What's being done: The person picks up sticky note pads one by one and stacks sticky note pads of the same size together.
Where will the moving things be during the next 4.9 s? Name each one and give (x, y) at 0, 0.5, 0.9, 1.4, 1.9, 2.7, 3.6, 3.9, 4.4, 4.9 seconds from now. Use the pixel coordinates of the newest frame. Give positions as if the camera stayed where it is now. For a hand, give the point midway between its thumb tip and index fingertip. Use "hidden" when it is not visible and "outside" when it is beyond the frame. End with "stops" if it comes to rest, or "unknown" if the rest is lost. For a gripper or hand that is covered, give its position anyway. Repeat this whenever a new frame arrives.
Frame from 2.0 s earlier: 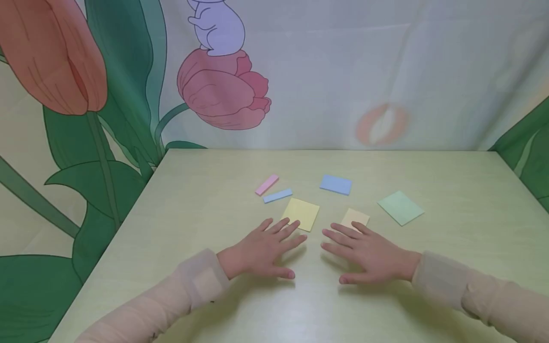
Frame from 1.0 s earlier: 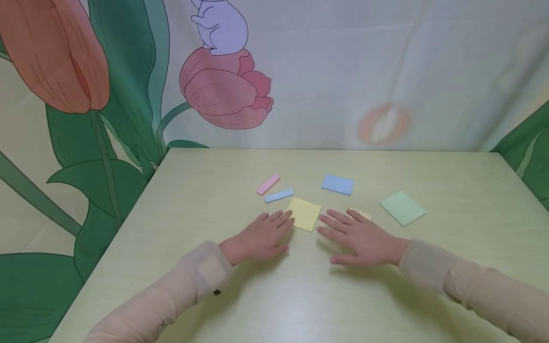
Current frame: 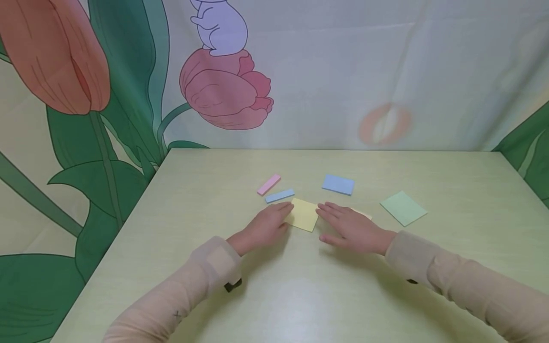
yellow square sticky note pad: (303, 214) (303, 214) (303, 214) (303, 214) (303, 214) (302, 214) (299, 224) (297, 229) (295, 235) (294, 238)
left hand: (283, 209) (280, 204) (279, 204) (279, 203) (279, 204) (277, 210) (276, 213) (275, 217) (273, 225) (272, 227)

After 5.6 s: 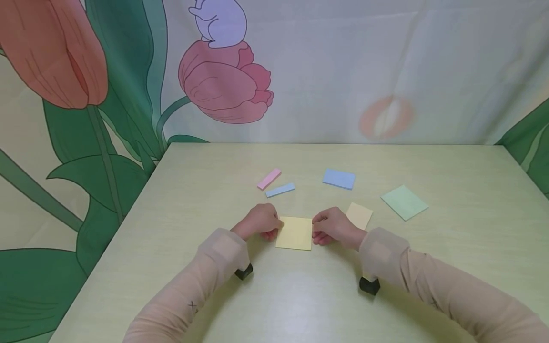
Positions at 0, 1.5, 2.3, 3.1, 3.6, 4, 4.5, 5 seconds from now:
left hand: (273, 223) (277, 212) (295, 211) (320, 211) (327, 211) (331, 212) (328, 220) (323, 221)
right hand: (302, 220) (302, 220) (314, 214) (338, 208) (349, 208) (352, 207) (350, 208) (345, 212)

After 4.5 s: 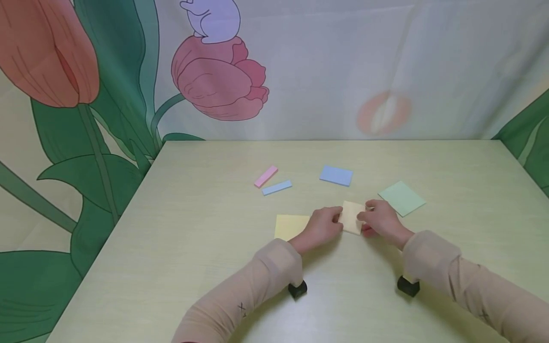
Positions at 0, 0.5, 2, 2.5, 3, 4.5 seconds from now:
peach rectangular sticky note pad: (352, 218) (348, 222) (345, 231) stops

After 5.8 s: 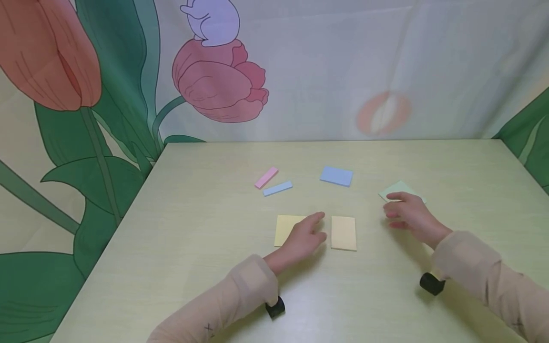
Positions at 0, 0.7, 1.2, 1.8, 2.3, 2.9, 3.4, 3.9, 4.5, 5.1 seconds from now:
green square sticky note pad: (402, 197) (402, 197) (402, 197) (402, 197) (402, 197) (402, 197) (402, 197) (402, 198) (399, 201) (397, 207)
left hand: (313, 216) (313, 208) (334, 207) (357, 209) (364, 210) (368, 208) (374, 208) unknown
right hand: (367, 198) (380, 190) (390, 186) (392, 184) (393, 183) (393, 184) (394, 185) (393, 185) (391, 188) (390, 189)

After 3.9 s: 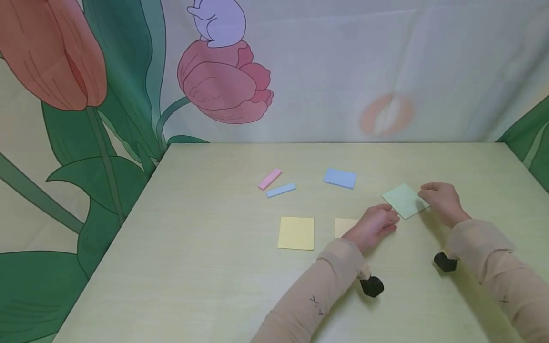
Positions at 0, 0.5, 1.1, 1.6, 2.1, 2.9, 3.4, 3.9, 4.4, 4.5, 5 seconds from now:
green square sticky note pad: (406, 201) (404, 204) (402, 210) (402, 210) (401, 209) (401, 212) (399, 216) (399, 218) stops

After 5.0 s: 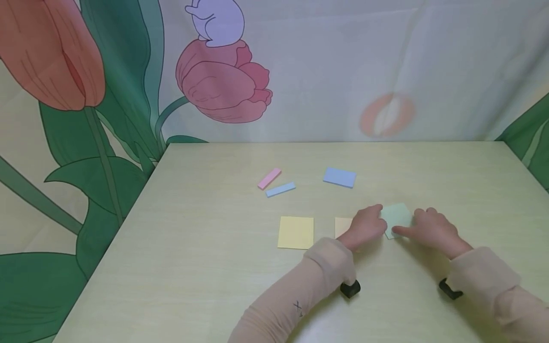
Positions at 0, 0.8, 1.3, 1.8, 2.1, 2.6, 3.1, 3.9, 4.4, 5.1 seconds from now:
green square sticky note pad: (399, 220) (398, 220) (398, 219) (397, 219) (394, 216) (380, 214) (363, 220) (341, 227) (326, 231) (314, 235)
left hand: (363, 209) (366, 216) (366, 212) (356, 205) (344, 202) (329, 202) (316, 205) (291, 206) (279, 209) (267, 213)
right hand: (383, 221) (376, 226) (376, 226) (381, 225) (380, 222) (369, 220) (355, 223) (336, 228) (323, 231) (312, 234)

